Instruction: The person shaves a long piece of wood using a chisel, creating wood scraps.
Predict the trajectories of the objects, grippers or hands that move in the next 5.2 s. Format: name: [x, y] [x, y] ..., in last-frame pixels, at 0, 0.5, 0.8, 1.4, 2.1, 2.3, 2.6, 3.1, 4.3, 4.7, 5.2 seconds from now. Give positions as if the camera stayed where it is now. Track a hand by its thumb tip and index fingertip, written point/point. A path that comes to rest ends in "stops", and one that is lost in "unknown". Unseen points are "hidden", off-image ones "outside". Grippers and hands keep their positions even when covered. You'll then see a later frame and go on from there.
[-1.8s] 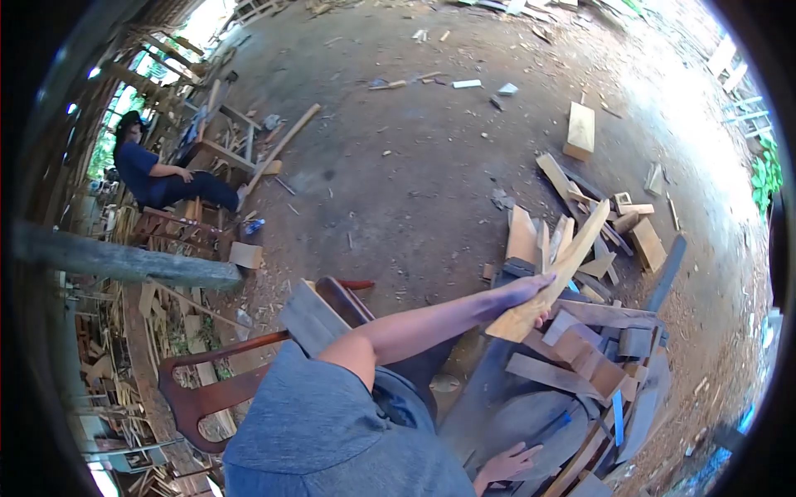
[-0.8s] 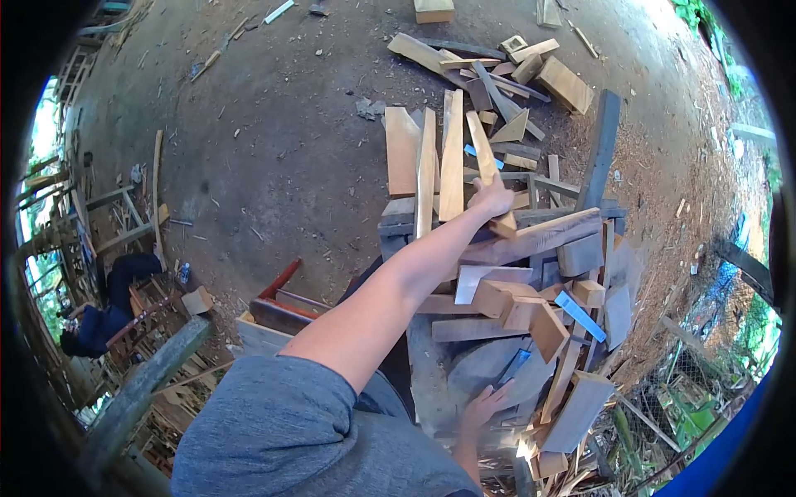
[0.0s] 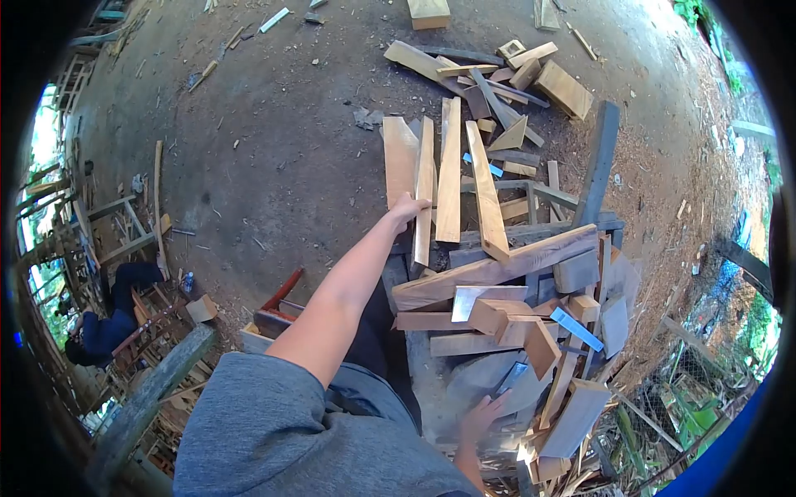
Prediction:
long wooden batten: [424, 190] [371, 172] [327, 243] [346, 454] outside [438, 459] [499, 484] [475, 475] [481, 434] [513, 392] [502, 389]
wide chisel with wooden handle: [501, 390] [503, 389] [504, 389] [490, 416] [490, 416] [490, 416] [490, 416] [490, 416] [518, 423] [512, 429] [484, 438]
left hand: [427, 199]/[418, 196] [365, 174]/[377, 184] [310, 287]/[324, 276] [319, 478]/[305, 461] outside outside [394, 489]/[416, 488] [390, 477]/[401, 461] [412, 467]/[420, 443] [434, 423]/[448, 406] [426, 415]/[421, 416]
right hand: [490, 397]/[512, 390] [489, 398]/[513, 392] [488, 399]/[511, 393] [506, 440]/[528, 437] [442, 488]/[453, 493] [429, 484]/[448, 487] [430, 490]/[450, 475] [435, 481]/[449, 462] [503, 421]/[518, 423] [495, 427]/[511, 428] [470, 437]/[487, 435]

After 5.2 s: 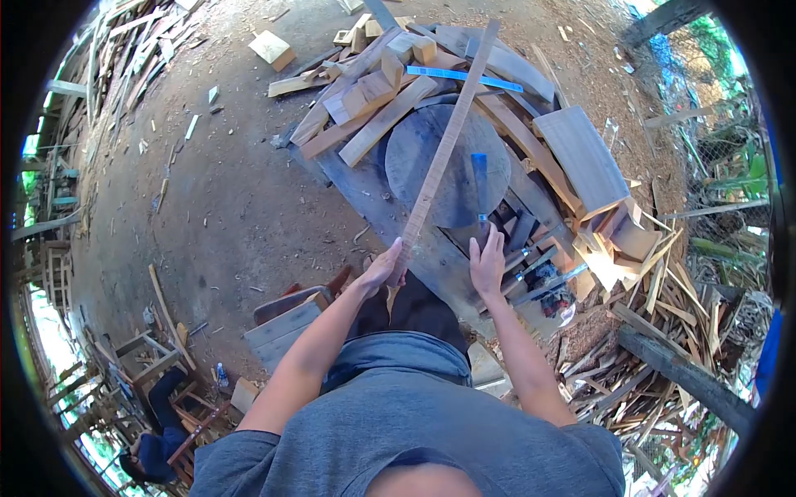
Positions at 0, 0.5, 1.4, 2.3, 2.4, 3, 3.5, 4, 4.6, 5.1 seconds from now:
long wooden batten: [443, 155] [454, 162] [453, 183] [457, 177] [458, 172] [462, 155] [461, 156] [457, 145] [448, 147] [434, 168]
wide chisel with wooden handle: [483, 216] [438, 256] [450, 256] [438, 275] [446, 236] [447, 209] [455, 187] [443, 233] [440, 258] [437, 294]
left hand: [399, 240]/[408, 262] [421, 264]/[432, 272] [429, 238]/[454, 258] [429, 245]/[449, 261] [428, 244]/[450, 255] [432, 229]/[451, 242] [433, 233]/[452, 247] [429, 229]/[446, 240] [441, 244]/[421, 223] [412, 239]/[433, 258]
right hand: [475, 239]/[493, 223] [439, 278]/[454, 254] [456, 284]/[442, 262] [437, 290]/[455, 267] [443, 255]/[460, 232] [445, 230]/[461, 206] [452, 203]/[468, 182] [442, 258]/[458, 233] [440, 279]/[454, 256] [437, 310]/[454, 287]

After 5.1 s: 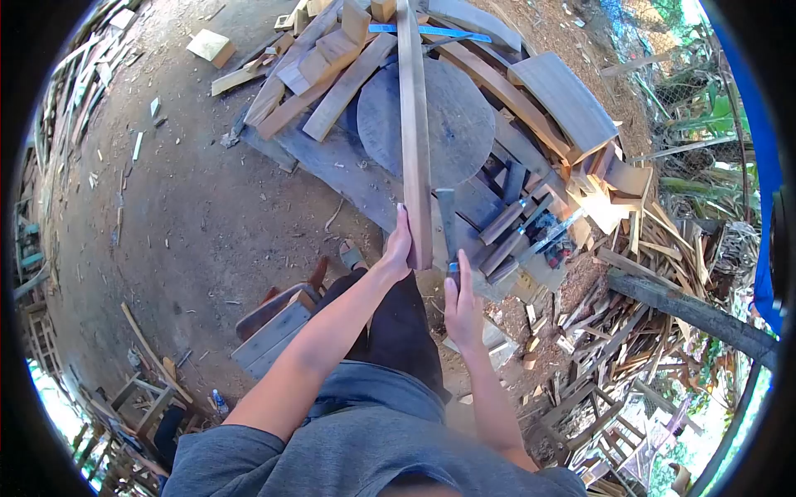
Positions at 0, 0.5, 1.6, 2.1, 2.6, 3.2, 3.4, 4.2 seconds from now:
long wooden batten: [414, 124] [409, 123] [413, 121] [412, 118] [414, 114] [415, 106] stops
wide chisel with wooden handle: [451, 261] [427, 189] [425, 222] [423, 196] [421, 138] [415, 84] [418, 119] [420, 121]
right hand: [452, 280]/[465, 251] [425, 207]/[439, 178] [422, 241]/[435, 210] [420, 212]/[431, 182] [418, 153]/[429, 126] [415, 98]/[424, 75] [417, 134]/[425, 109] [421, 130]/[428, 100]

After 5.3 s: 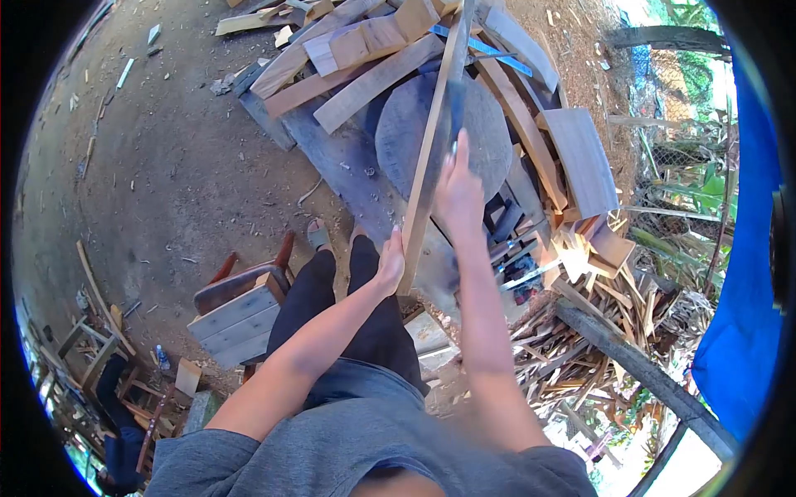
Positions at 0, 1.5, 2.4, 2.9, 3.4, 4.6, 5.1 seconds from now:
wide chisel with wooden handle: [455, 143] [435, 235] [431, 237] [422, 259] [440, 223] [450, 179] [453, 143]
left hand: [394, 228]/[415, 243] [403, 199]/[424, 209] [403, 204]/[424, 214] [408, 209]/[425, 222] [407, 207]/[428, 217] [406, 213]/[428, 221] [407, 215]/[428, 223]
right hand: [448, 167]/[465, 139] [427, 255]/[448, 227] [427, 250]/[446, 218] [414, 280]/[435, 250] [433, 237]/[452, 209] [442, 198]/[460, 169] [446, 161]/[465, 132]

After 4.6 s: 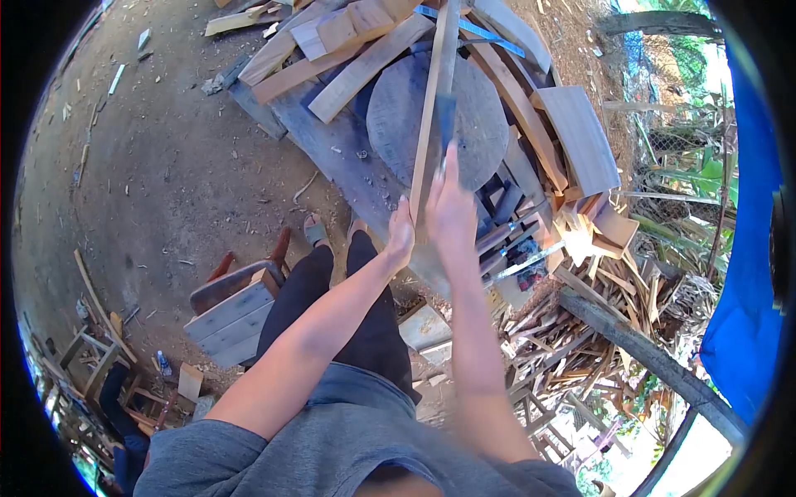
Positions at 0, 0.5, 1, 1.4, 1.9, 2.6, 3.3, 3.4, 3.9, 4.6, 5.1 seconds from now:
long wooden batten: [434, 106] [437, 98] [438, 93] [439, 97] [441, 73] [440, 75] [436, 97] [435, 98] [437, 96] [440, 92] [439, 88]
wide chisel with wooden handle: [445, 155] [447, 119] [447, 136] [451, 109] [443, 157] [456, 84] [446, 174] [443, 190] [453, 118] [452, 119] [456, 81]
right hand: [438, 175]/[455, 145] [441, 137]/[459, 108] [443, 155]/[458, 127] [450, 124]/[463, 96] [440, 179]/[455, 146] [452, 98]/[467, 73] [441, 200]/[458, 170] [439, 202]/[455, 172] [451, 134]/[464, 107] [451, 123]/[465, 96] [454, 92]/[464, 72]

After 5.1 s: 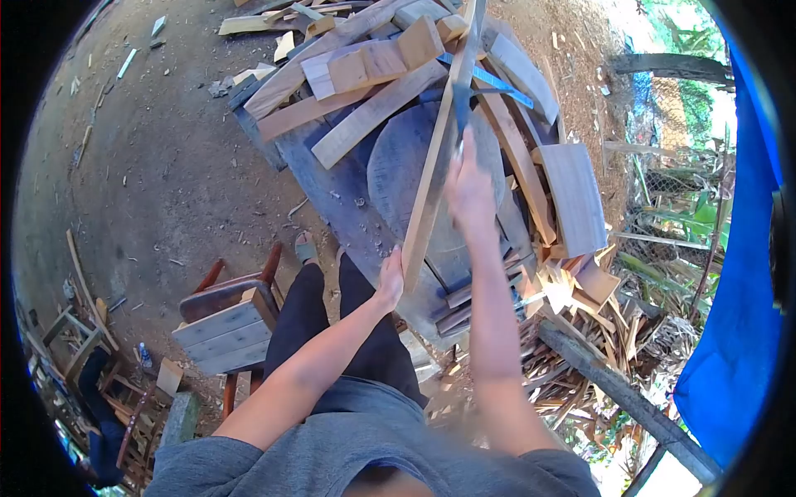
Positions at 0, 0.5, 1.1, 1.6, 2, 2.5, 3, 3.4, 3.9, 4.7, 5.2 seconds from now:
long wooden batten: [443, 137] [442, 144] [437, 154] [439, 153] [439, 150] [440, 151] [441, 150] [443, 148] [443, 145] [443, 149] [437, 163]
wide chisel with wooden handle: [460, 143] [425, 256] [446, 202] [433, 244] [438, 230] [439, 229] [454, 173] [458, 162] [471, 101] [471, 104] [445, 206]
right hand: [456, 156]/[470, 133] [420, 276]/[439, 242] [439, 218]/[459, 191] [427, 266]/[446, 237] [432, 249]/[451, 220] [436, 235]/[453, 206] [446, 190]/[462, 163] [452, 174]/[467, 150] [465, 113]/[480, 92] [466, 113]/[479, 93] [438, 226]/[457, 197]

